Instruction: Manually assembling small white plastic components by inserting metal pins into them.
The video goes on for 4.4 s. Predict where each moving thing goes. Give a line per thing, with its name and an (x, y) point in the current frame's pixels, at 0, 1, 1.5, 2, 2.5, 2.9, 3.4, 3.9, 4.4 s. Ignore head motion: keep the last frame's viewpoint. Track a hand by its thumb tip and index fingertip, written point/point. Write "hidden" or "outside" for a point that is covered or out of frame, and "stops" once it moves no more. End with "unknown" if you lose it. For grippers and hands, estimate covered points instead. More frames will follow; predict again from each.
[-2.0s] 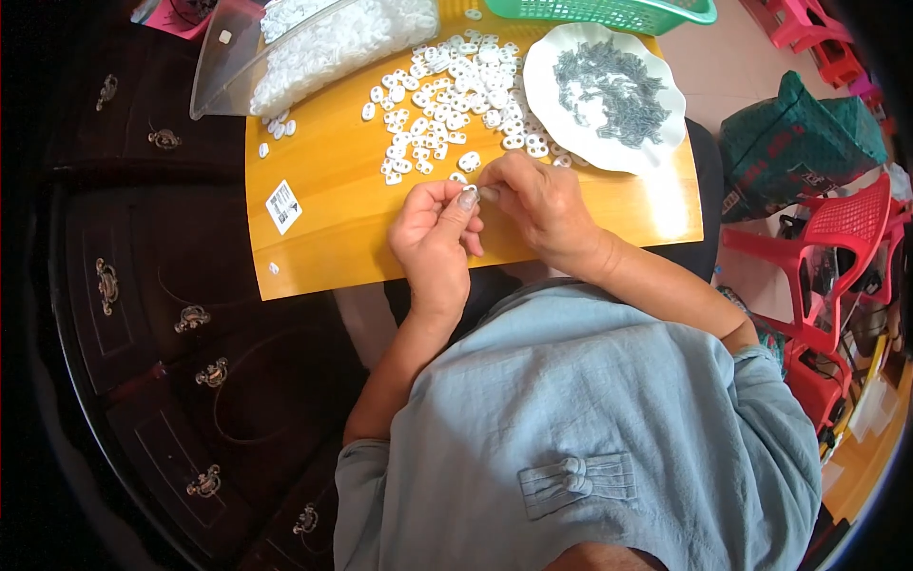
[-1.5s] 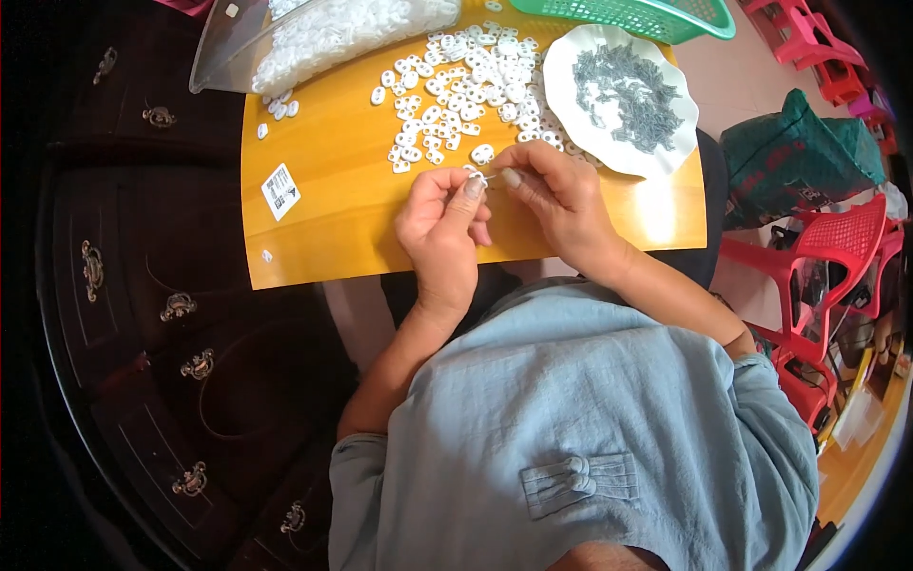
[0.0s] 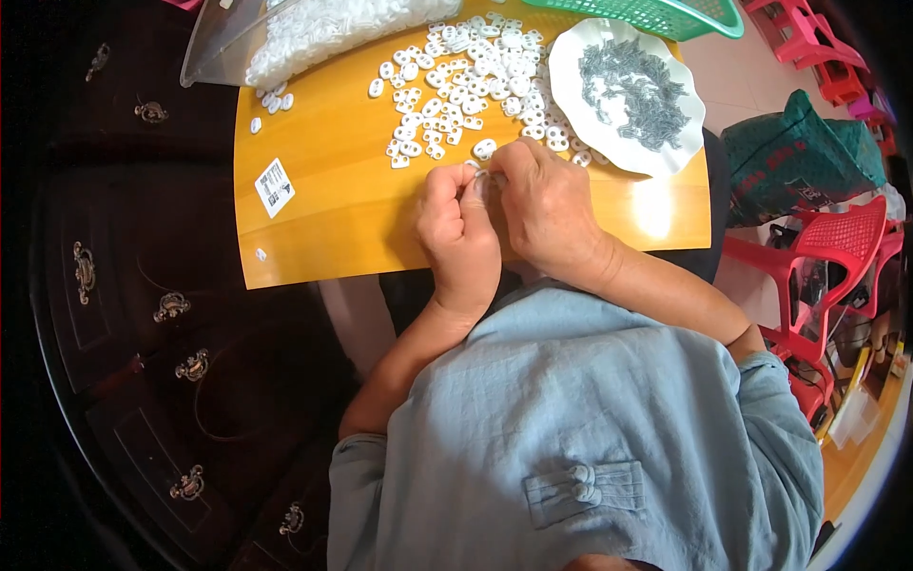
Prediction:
small white plastic insert: (481, 174) (472, 168) (473, 175) (443, 177) (437, 175) (461, 167) (488, 162) (488, 159) (497, 175)
thin metal spring pin: hidden (483, 167) (481, 171) (451, 170) (446, 168) (472, 161) hidden hidden hidden
white oval two-hole plastic shell: hidden hidden hidden hidden hidden (501, 142) (509, 146) (496, 154) (505, 166)
left hand: (474, 181)/(474, 181) (471, 175)/(474, 179) (472, 178)/(473, 184) (434, 180)/(441, 181) (425, 177)/(435, 178) (446, 169)/(455, 167) (474, 161)/(480, 161) (478, 162)/(484, 163) (499, 179)/(494, 148)
right hand: (500, 183)/(500, 171) (494, 171)/(498, 163) (490, 176)/(496, 174) (390, 77)/(383, 68) (397, 86)/(393, 71) (511, 140)/(504, 132) (523, 150)/(514, 139) (514, 160)/(506, 147) (524, 161)/(516, 166)

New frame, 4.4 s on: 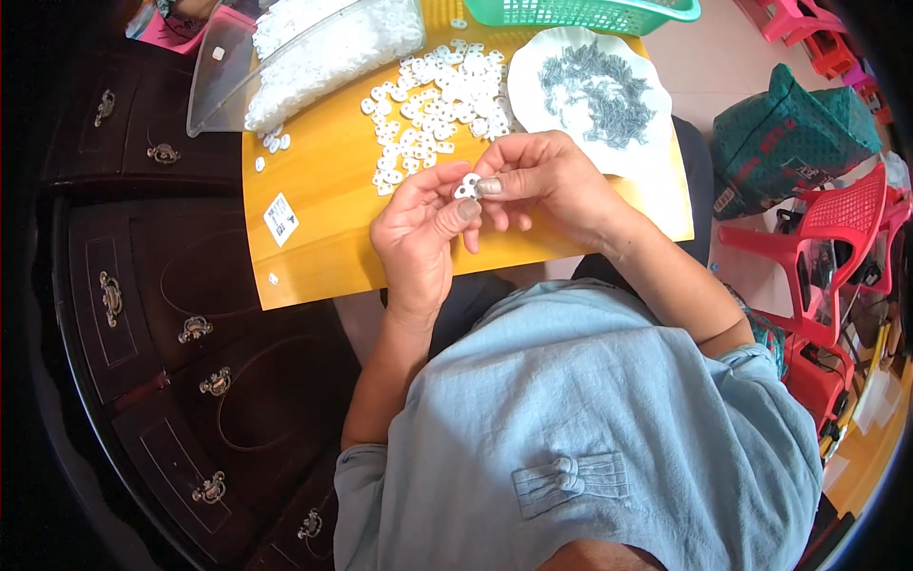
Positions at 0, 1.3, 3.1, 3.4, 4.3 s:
left hand: (465, 197)/(460, 169) (464, 201)/(454, 178) (478, 130)/(471, 135) (474, 128)/(471, 130) (554, 91)/(550, 90)
right hand: (487, 177)/(481, 182) (468, 188)/(470, 201) (599, 81)/(597, 81) (603, 78)/(602, 79) (586, 91)/(583, 92)

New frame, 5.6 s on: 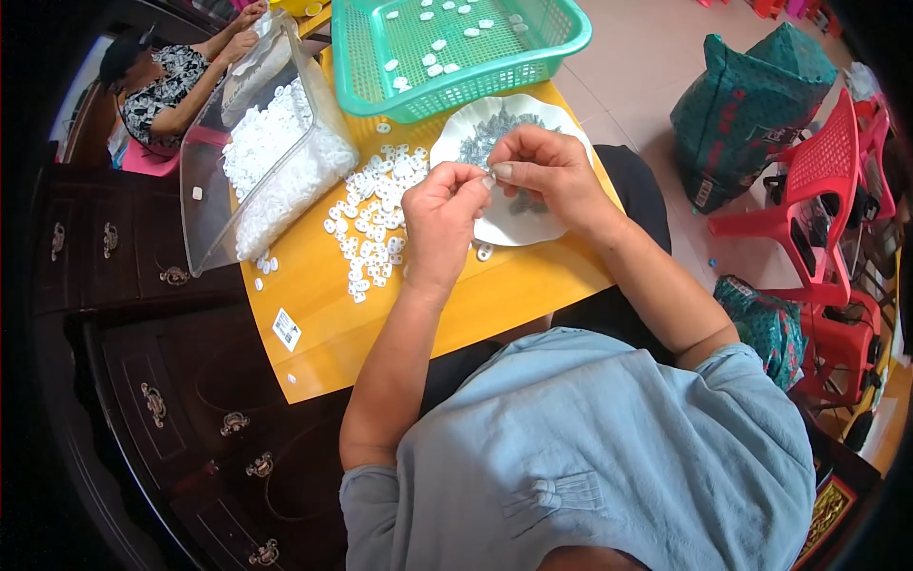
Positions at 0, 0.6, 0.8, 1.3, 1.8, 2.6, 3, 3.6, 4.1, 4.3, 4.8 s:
thin metal spring pin: (488, 170) (485, 180) (487, 178) (479, 202) (439, 313) (463, 259) (447, 256) (438, 266) (431, 273) (435, 273) (439, 278)
small white plastic insert: hidden hidden hidden hidden hidden hidden (425, 253) (433, 259) (427, 278) stops
left hand: (483, 179)/(488, 179) (471, 183)/(478, 187) (471, 184)/(478, 187) (464, 204)/(471, 209) (423, 306)/(432, 307) (421, 241)/(420, 228) (413, 251)/(415, 251) (417, 264)/(430, 263) (418, 282)/(426, 282) (416, 284)/(423, 283) (423, 287)/(426, 281)
right hand: (500, 168)/(496, 166) (498, 178)/(495, 175) (498, 179)/(494, 173) (486, 205)/(483, 195) (448, 315)/(451, 307) (476, 264)/(477, 257) (459, 263)/(459, 257) (444, 257)/(446, 255) (441, 274)/(443, 271) (447, 272)/(449, 270) (446, 277)/(453, 275)

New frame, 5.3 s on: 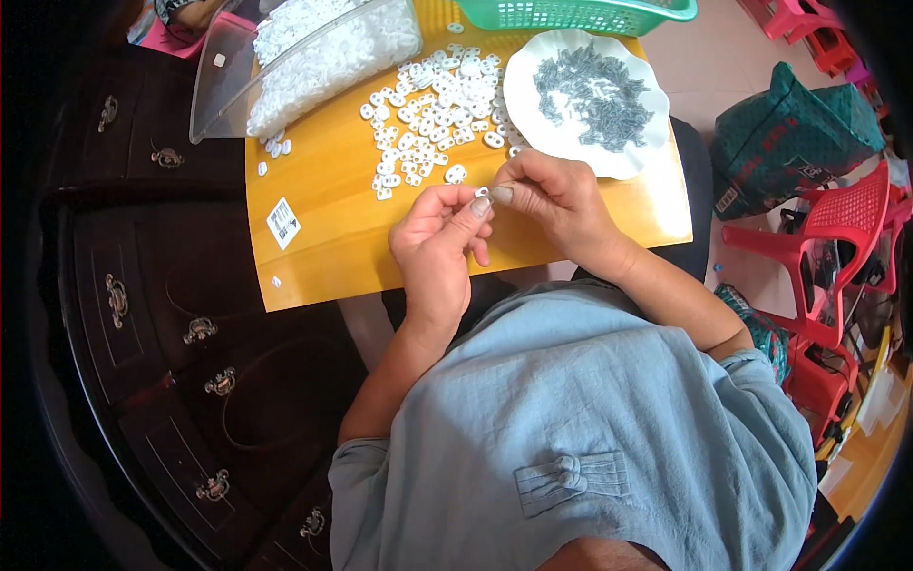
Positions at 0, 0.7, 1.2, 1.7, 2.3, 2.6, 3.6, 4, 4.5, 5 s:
thin metal spring pin: (489, 191) (493, 193) (496, 197) (496, 199) (494, 205) (495, 204) (461, 208) (463, 221) (416, 217) hidden
small white plastic insert: (482, 194) (483, 196) (485, 197) (484, 199) (483, 205) (484, 205) (446, 213) (457, 221) (409, 224) (388, 228)
left hand: (477, 200)/(478, 196) (477, 199)/(478, 200) (479, 200)/(480, 200) (480, 202)/(481, 202) (478, 206)/(481, 208) (480, 206)/(482, 208) (438, 216)/(444, 215) (454, 222)/(457, 226) (405, 226)/(412, 227) (379, 232)/(387, 229)
right hand: (500, 190)/(507, 190) (504, 196)/(511, 190) (507, 199)/(514, 189) (505, 202)/(511, 190) (507, 210)/(508, 196) (505, 207)/(509, 196) (472, 205)/(467, 201) (473, 222)/(472, 214) (473, 186)/(456, 173) (461, 194)/(447, 179)

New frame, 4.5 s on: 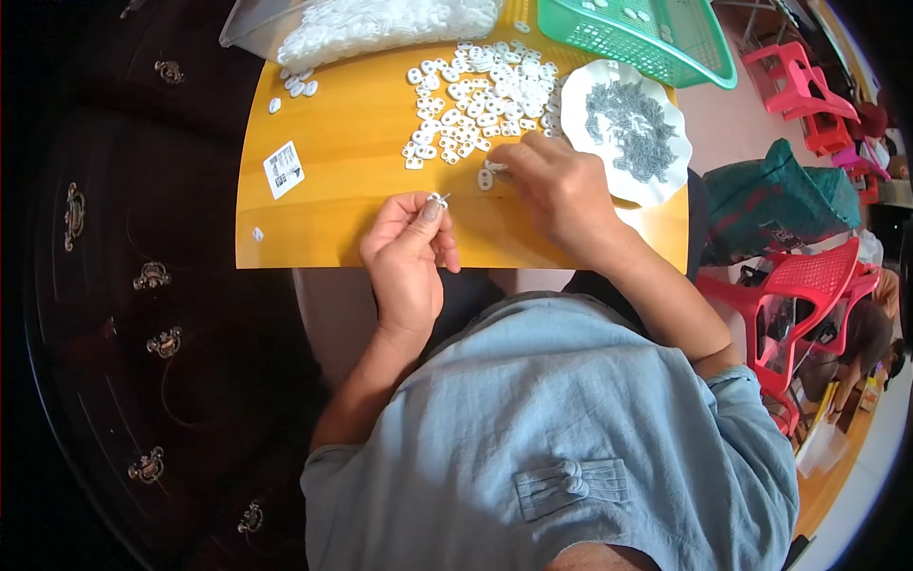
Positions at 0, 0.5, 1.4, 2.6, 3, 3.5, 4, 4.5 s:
small white plastic insert: (438, 201) (413, 200) (365, 144) (484, 136) (488, 145) (508, 155) (515, 159) (530, 197)
white oval two-hole plastic shell: (495, 163) hidden hidden (471, 203) (531, 144) (531, 149) (528, 155) (531, 186)
left hand: (434, 202)/(439, 205) (401, 201)/(410, 201) (359, 148)/(361, 145) (473, 137)/(480, 136) (476, 147)/(478, 144) (498, 157)/(499, 155) (505, 163)/(506, 161) (537, 207)/(530, 170)
right hand: (511, 179)/(499, 162) (492, 185)/(481, 167) (443, 193)/(442, 179) (481, 211)/(482, 201) (543, 144)/(538, 153) (545, 148)/(538, 157) (540, 156)/(534, 165) (549, 182)/(543, 196)

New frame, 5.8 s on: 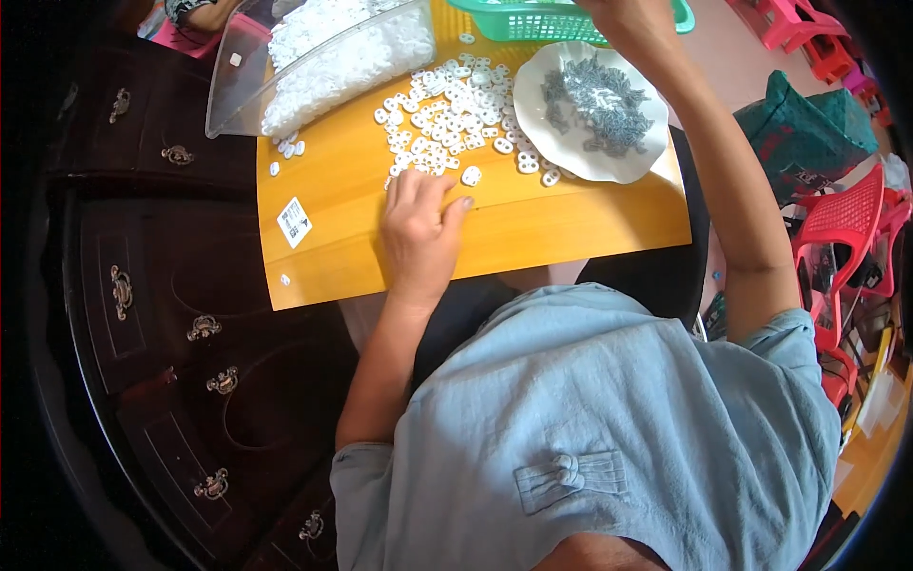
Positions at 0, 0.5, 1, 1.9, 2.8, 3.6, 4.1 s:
white oval two-hole plastic shell: (471, 176) (468, 182) (481, 195) hidden hidden hidden hidden
left hand: (460, 204)/(451, 180) (471, 189)/(465, 183) (454, 183)/(453, 169) (479, 206)/(472, 200) (471, 215)/(470, 204) (469, 216)/(468, 206) (467, 204)/(470, 199)
right hand: outside (608, 114)/(600, 99) (586, 122)/(576, 103) (550, 125)/(544, 115) (593, 145)/(584, 132) (584, 152)/(578, 144) (574, 168)/(573, 158)

